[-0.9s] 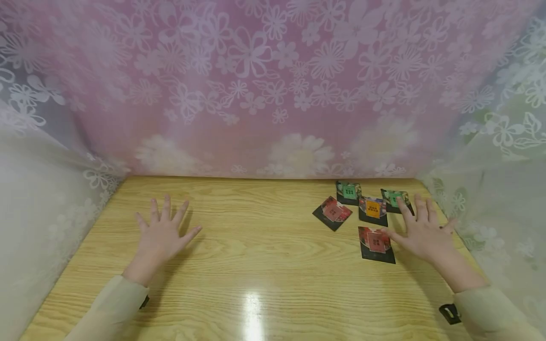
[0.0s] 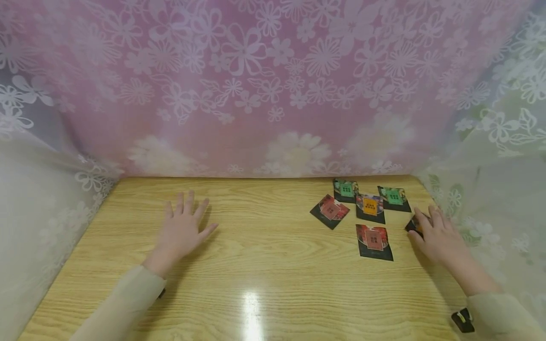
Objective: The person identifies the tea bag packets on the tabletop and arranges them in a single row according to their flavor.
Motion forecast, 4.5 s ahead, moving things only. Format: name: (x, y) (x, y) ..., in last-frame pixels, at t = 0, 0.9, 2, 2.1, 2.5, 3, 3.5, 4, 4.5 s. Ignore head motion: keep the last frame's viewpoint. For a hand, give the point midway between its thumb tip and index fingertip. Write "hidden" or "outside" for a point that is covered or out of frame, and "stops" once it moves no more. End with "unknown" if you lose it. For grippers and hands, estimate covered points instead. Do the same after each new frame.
red tea bag packet: (329, 211) (329, 211) (329, 211) (329, 211) (331, 212) (325, 213) (304, 213) (271, 211) (238, 209)
left hand: (219, 211) (266, 210) (327, 211) (332, 211) (342, 213) (335, 216) (313, 216) (282, 214) (249, 211)

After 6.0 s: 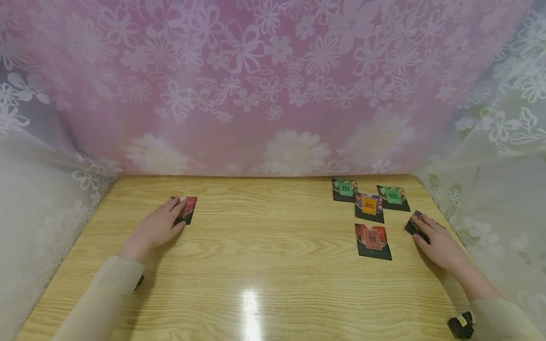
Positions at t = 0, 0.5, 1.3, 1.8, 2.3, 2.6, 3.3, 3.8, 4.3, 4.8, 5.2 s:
red tea bag packet: (373, 242) (373, 242) (373, 242) (373, 242) (373, 242) (373, 242) (373, 242) (373, 242) (367, 242) (347, 240) (327, 237)
left hand: (193, 212) (193, 211) (228, 207) (271, 209) (312, 217) (331, 224) (369, 241) (378, 245) (370, 247) (350, 244) (331, 241)

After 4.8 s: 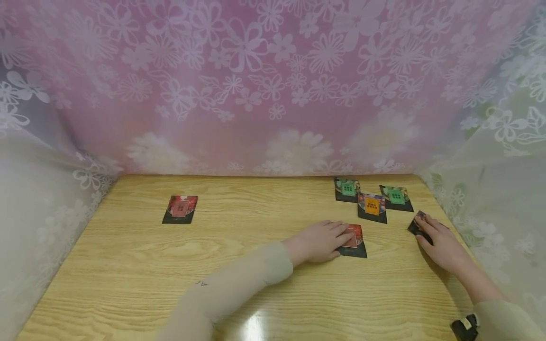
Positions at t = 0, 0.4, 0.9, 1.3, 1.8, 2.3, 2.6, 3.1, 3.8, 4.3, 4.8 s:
red tea bag packet: (350, 241) (330, 237) (300, 228) (277, 220) (255, 215) (232, 209) (228, 209) (228, 209) (220, 209) stops
orange tea bag packet: (427, 226) (427, 226) (427, 226) (427, 226) (427, 226) (427, 226) (427, 226) (427, 226) (427, 226) (428, 226) (412, 242)
left hand: (353, 244) (333, 242) unknown
right hand: (419, 224) (420, 224) (419, 224) (419, 224) (419, 225) (419, 225) (419, 224) (420, 224) (420, 224) (420, 225) (403, 241)

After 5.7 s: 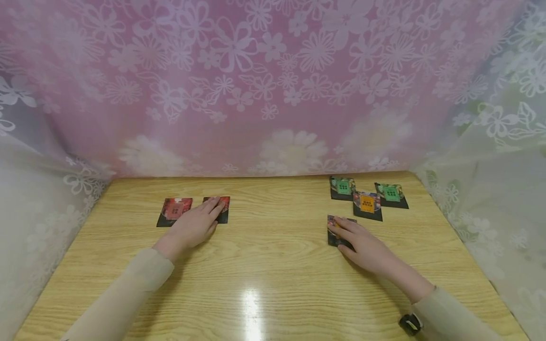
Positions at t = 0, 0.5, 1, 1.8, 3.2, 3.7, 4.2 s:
orange tea bag packet: (343, 232) (314, 220) (292, 214) (267, 210) (253, 209) stops
right hand: (337, 234) (310, 223) (290, 216) (264, 212) (252, 208) (289, 201) (332, 200)

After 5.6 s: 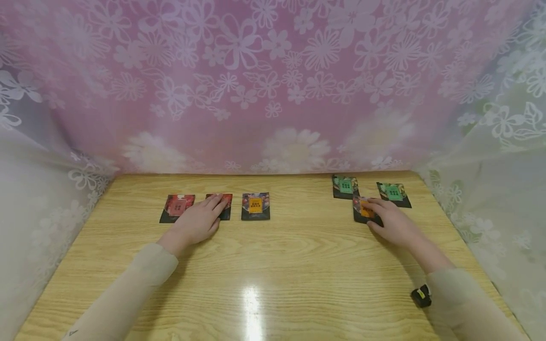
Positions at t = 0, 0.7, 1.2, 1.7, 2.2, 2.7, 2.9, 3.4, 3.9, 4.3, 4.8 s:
orange tea bag packet: (368, 211) (342, 211) (323, 208) (307, 206) (297, 207) (293, 207) stops
right hand: (368, 212) (345, 214) (326, 210) (309, 208) (298, 207) (290, 207) (289, 207) (292, 203) (324, 194) (340, 190) (341, 193)

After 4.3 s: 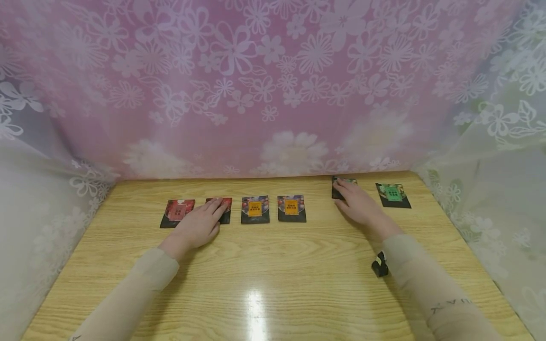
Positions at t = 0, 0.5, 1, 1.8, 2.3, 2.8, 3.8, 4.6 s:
green tea bag packet: (345, 189) (345, 191) (341, 200) (329, 208) stops
right hand: (339, 192) (340, 194) (339, 204) (328, 211) (325, 213) (326, 211) (381, 198) (386, 198)

